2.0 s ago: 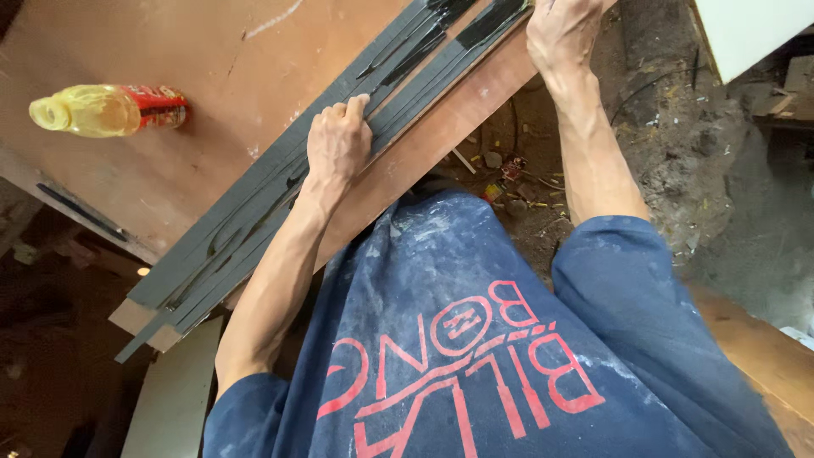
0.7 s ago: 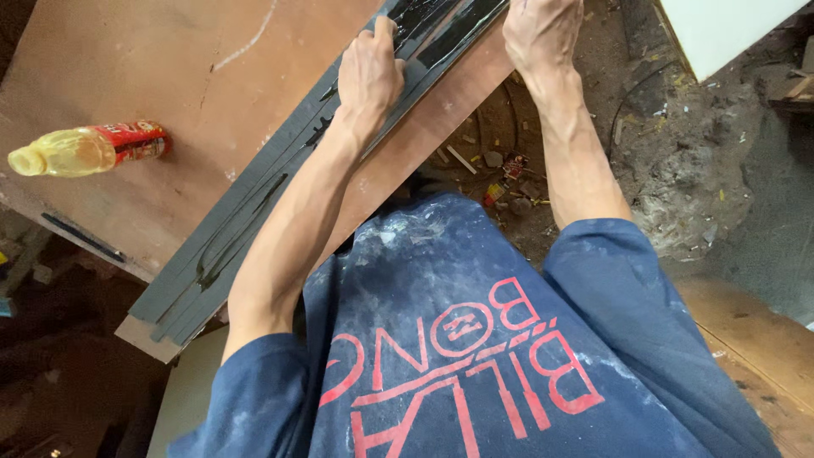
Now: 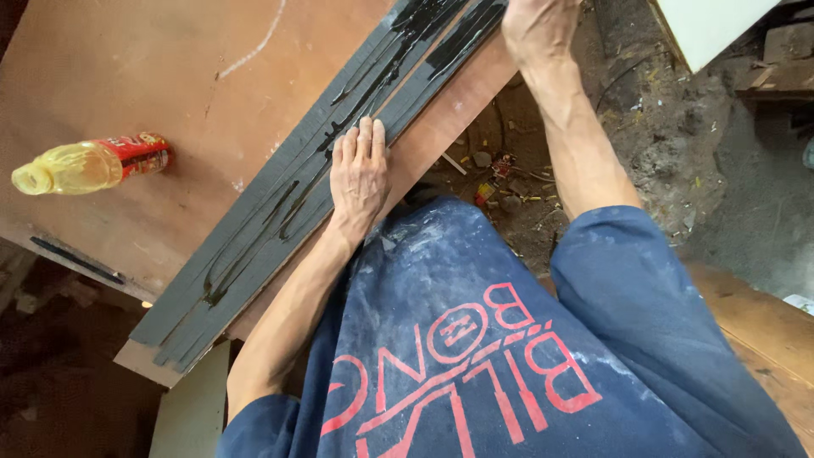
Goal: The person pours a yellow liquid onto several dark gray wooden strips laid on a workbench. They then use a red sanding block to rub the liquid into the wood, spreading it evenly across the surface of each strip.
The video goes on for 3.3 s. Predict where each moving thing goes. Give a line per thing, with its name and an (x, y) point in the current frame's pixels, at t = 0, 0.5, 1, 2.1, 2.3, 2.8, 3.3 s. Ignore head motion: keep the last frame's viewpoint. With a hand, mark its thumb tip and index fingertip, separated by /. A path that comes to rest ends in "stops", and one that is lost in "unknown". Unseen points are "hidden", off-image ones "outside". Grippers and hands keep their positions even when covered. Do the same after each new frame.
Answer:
dark gray wooden strip: (369, 111) (369, 111) (369, 111) (361, 109) (356, 116) (360, 116) (336, 133)
left hand: (381, 151)/(374, 121) (378, 148)/(375, 119) (371, 142)/(373, 125) (384, 132)/(375, 140) (389, 122)/(378, 128) (402, 113)/(391, 114) (410, 116)/(404, 86)

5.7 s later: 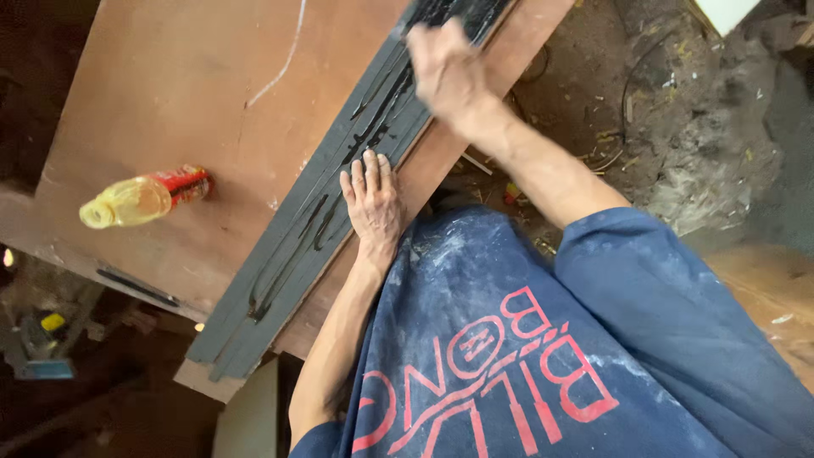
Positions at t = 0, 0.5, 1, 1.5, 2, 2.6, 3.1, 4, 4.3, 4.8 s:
red sanding block: (539, 13) hidden hidden hidden (482, 45) (442, 98) (434, 100) (429, 92) (431, 91) hidden
dark gray wooden strip: (394, 149) (380, 159) (385, 153) (388, 157) (383, 163) (382, 169) (381, 164) (389, 166) stops
dark gray wooden strip: (387, 140) (378, 148) (382, 144) (384, 148) (382, 153) (380, 155) (374, 157) (382, 162) stops
left hand: (393, 172)/(379, 154) (383, 173)/(374, 153) (377, 169)/(374, 150) (377, 167)/(373, 148) (373, 167)/(369, 143) (374, 173)/(367, 155) (379, 188)/(373, 167) (383, 187)/(377, 166) stops

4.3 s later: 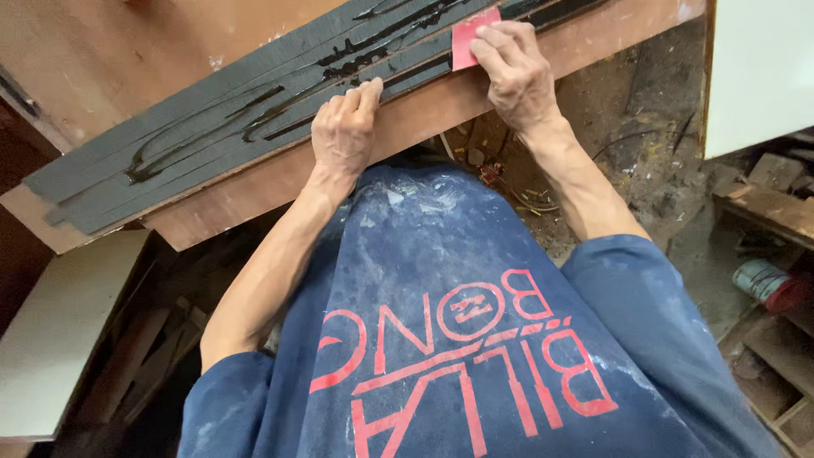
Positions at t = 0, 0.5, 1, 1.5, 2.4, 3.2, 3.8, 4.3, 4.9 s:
red sanding block: (473, 38) hidden hidden hidden (465, 10) (550, 0) (499, 2) (409, 21) (415, 22)
dark gray wooden strip: (385, 90) (384, 90) (371, 77) (357, 73) (369, 63) (386, 72) (378, 74) (367, 79) (359, 60)
dark gray wooden strip: (384, 79) (382, 77) (371, 61) (356, 57) (364, 49) (381, 58) (373, 58) (364, 61) (355, 44)
left hand: (370, 102)/(375, 83) (372, 97)/(375, 73) (362, 86)/(363, 60) (352, 84)/(351, 54) (354, 76)/(356, 49) (366, 88)/(370, 60) (363, 85)/(366, 60) (360, 84)/(360, 57) (352, 78)/(346, 46)
right hand: (503, 57)/(486, 50) (559, 18)/(548, 7) (566, 5)/(560, 3) outside (495, 21)/(475, 4) outside (517, 24)/(516, 31) (431, 39)/(430, 35) (434, 37)/(425, 28)

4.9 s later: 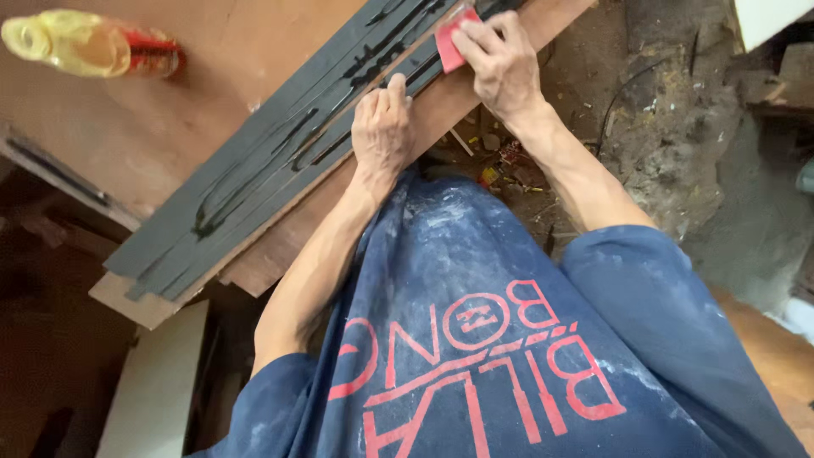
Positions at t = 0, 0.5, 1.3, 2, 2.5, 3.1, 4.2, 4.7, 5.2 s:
red sanding block: (454, 39) (467, 24) hidden hidden hidden outside hidden hidden hidden
dark gray wooden strip: (411, 87) (413, 83) (417, 88) (403, 98) (406, 96) (370, 131) (363, 120) stops
dark gray wooden strip: (404, 74) (395, 74) (419, 71) (435, 73) (426, 74) (337, 155) (299, 129) stops
left hand: (407, 104)/(398, 78) (405, 96)/(399, 77) (416, 100)/(407, 77) (412, 106)/(404, 88) (407, 105)/(402, 79) (356, 126)/(334, 119) (245, 166)/(223, 150) (259, 146)/(248, 123) (256, 146)/(242, 125)
right hand: (474, 47)/(464, 42) (494, 31)/(482, 31) (479, 42)/(465, 40) outside outside outside unknown

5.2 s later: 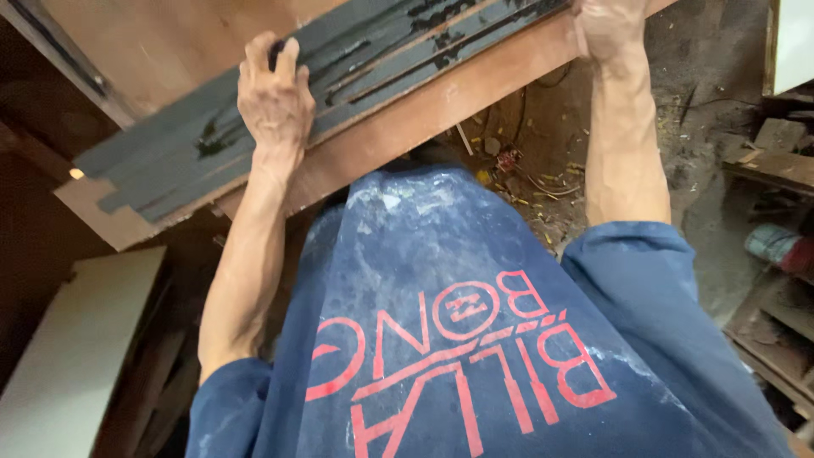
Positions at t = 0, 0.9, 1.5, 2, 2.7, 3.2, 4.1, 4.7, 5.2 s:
red sanding block: hidden (479, 66) (543, 4) (439, 28) (459, 44) (426, 67) (402, 54) (387, 70) (398, 23)
dark gray wooden strip: (413, 79) (401, 81) (394, 76) (398, 74) (398, 79) (386, 71) (379, 72) (357, 73) (353, 70)
left hand: (299, 72)/(292, 43) (353, 124)/(343, 95) (349, 124)/(337, 94) (339, 113)/(344, 92) (355, 104)/(348, 89) (346, 111)/(346, 77) (344, 114)/(351, 77) (311, 121)/(310, 104) (305, 131)/(309, 91)
right hand: outside (498, 54)/(490, 51) (556, 13)/(541, 12) (464, 42)/(456, 32) (473, 51)/(467, 49) (436, 67)/(428, 65) (411, 60)/(409, 60) (407, 84)/(391, 72) (424, 36)/(402, 17)

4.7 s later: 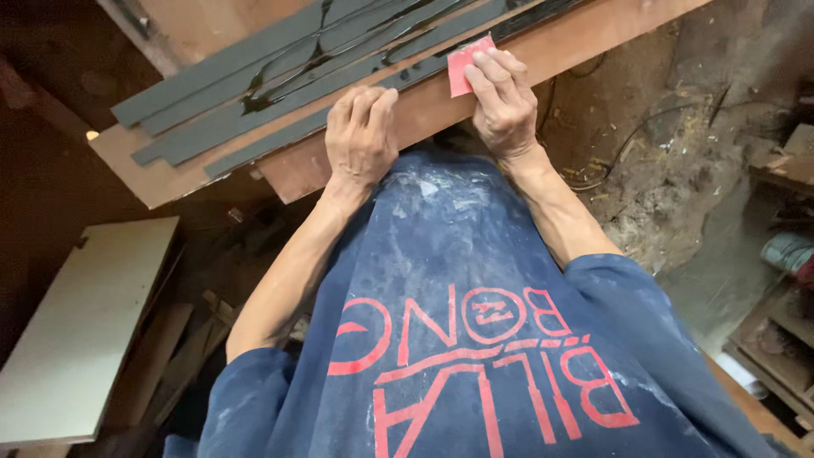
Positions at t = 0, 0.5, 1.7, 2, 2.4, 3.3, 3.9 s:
red sanding block: (468, 66) (487, 18) (400, 76) (473, 48) (486, 29) (514, 31) (568, 18)
dark gray wooden strip: (432, 66) (422, 62) (434, 63) (436, 64) (444, 58) (447, 66) (457, 62)
left hand: (384, 111)/(388, 94) (370, 120)/(383, 80) (354, 118)/(359, 79) (355, 112)/(357, 75) (360, 107)/(358, 73) (355, 108)/(357, 73) (357, 112)/(361, 87)
right hand: (485, 82)/(473, 68) (513, 34)/(491, 12) (420, 85)/(409, 78) (491, 49)/(481, 42) (494, 40)/(487, 42) (529, 38)/(517, 29) (591, 24)/(576, 22)

